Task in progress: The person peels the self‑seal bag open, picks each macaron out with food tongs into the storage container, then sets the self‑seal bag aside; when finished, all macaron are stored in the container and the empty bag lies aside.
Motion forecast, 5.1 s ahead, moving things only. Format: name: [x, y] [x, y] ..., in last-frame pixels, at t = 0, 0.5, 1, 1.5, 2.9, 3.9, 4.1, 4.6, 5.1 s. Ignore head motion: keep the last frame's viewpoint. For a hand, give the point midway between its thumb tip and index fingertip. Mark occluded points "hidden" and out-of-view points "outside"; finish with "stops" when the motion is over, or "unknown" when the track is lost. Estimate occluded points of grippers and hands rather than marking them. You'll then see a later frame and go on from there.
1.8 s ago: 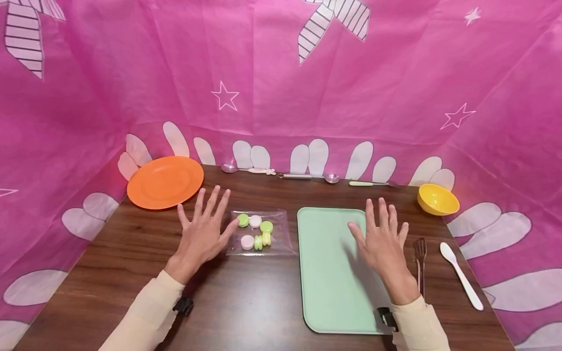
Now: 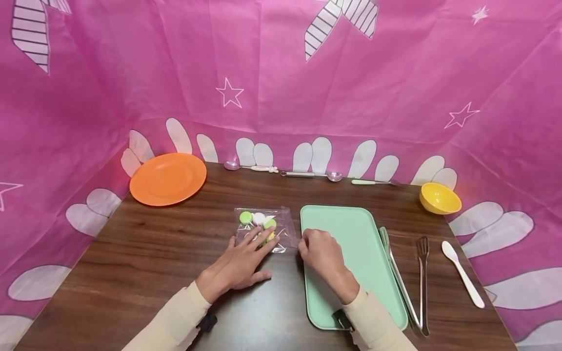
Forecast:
left hand: [280, 258] [280, 258] [280, 257] [278, 257] [277, 258] [277, 258] [278, 257] [293, 233] [295, 230]
right hand: [309, 247] [300, 241] [309, 240] [297, 231] [301, 227] [307, 222] [312, 223] [329, 227] [375, 245]

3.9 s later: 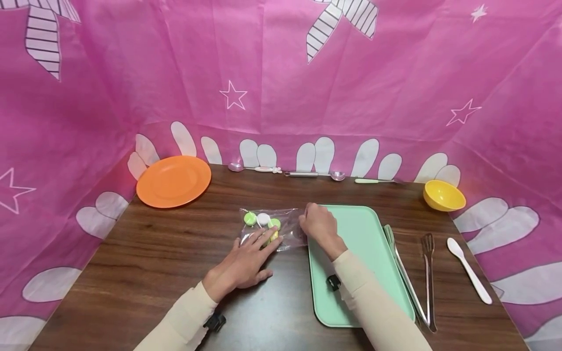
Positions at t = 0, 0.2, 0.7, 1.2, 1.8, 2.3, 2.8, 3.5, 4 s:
metal food tongs: [418, 276] [418, 276] [418, 276] [418, 276] [418, 276] [416, 271] [412, 268] [388, 228] [337, 233]
left hand: [283, 257] [283, 256] [298, 232] [299, 229] [298, 216] stops
right hand: [311, 221] [316, 222] [333, 226] [380, 242] [429, 272] [426, 277] [430, 279] [407, 250] [358, 249]

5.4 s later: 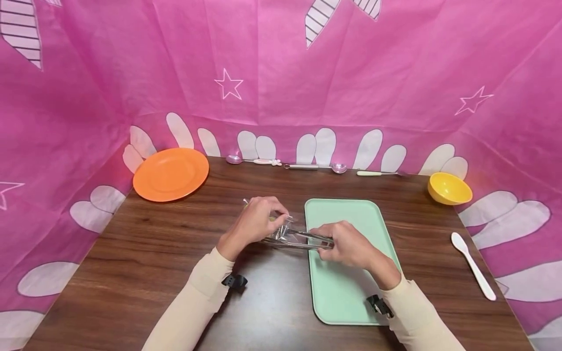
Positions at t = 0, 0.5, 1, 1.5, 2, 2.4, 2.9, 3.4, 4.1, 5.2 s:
metal food tongs: [297, 238] [298, 238] [331, 237] [378, 226] [371, 221] [374, 220] [347, 246] [321, 243] [300, 233] [328, 244]
yellow macaron: hidden hidden [299, 226] [351, 212] [346, 208] [340, 208] stops
right hand: [322, 247] [322, 248] [357, 248] [403, 239] [396, 234] [397, 235] [371, 260] [346, 258] [326, 248] [353, 256]

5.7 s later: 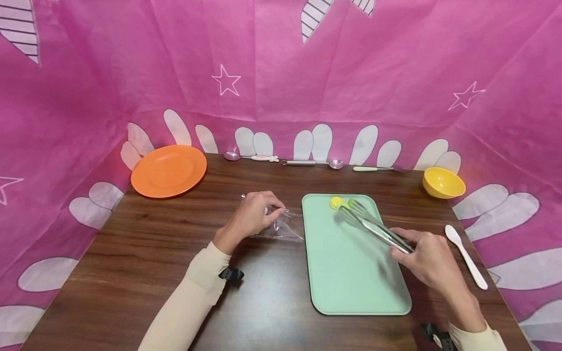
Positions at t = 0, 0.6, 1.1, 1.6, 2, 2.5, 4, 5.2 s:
metal food tongs: [375, 227] [383, 225] [382, 224] [374, 227] [340, 242] [320, 243] [315, 237] [294, 232]
green macaron: hidden hidden hidden hidden hidden hidden [257, 226] [267, 221]
left hand: [289, 211] [290, 212] [290, 212] [290, 212] [289, 211] [289, 214] [273, 210] [272, 210]
right hand: [400, 244] [409, 240] [407, 240] [399, 242] [365, 254] [342, 254] [338, 247] [320, 242]

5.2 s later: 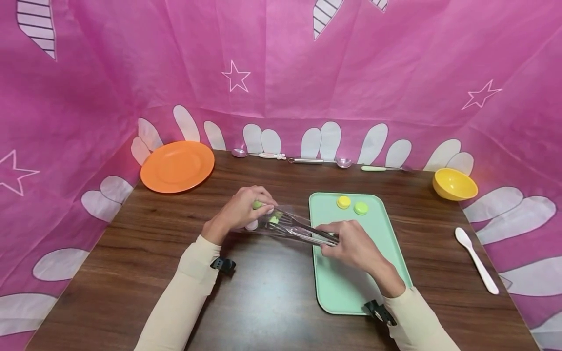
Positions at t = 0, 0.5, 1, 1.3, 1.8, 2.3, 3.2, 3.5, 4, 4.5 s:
metal food tongs: [301, 230] [350, 241] [380, 250] [382, 252] [387, 252] [356, 239] [334, 236] [345, 236] [323, 236] [293, 226]
green macaron: [275, 219] [320, 220] [353, 226] [352, 228] [351, 233] stops
left hand: [279, 208] [280, 209] [280, 214] [275, 215] [267, 206] stops
right hand: [327, 242] [375, 255] [406, 267] [408, 271] [412, 271] [381, 255] [358, 247] [367, 249] [347, 247] [318, 235]

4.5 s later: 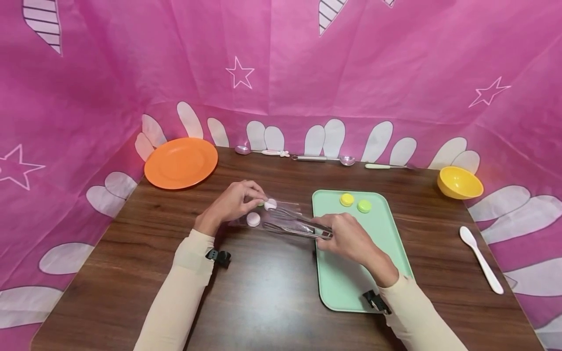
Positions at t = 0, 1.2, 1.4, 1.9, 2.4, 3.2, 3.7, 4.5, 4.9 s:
metal food tongs: [297, 224] [289, 224] [299, 227] [351, 229] [364, 222] [348, 245] [329, 245] [302, 220] [294, 215]
pale pink macaron: [253, 219] [261, 220] [270, 222] [317, 214] [339, 205] [335, 209] stops
right hand: [322, 233] [312, 233] [324, 237] [376, 242] [389, 236] [375, 257] [356, 258] [322, 232] [312, 226]

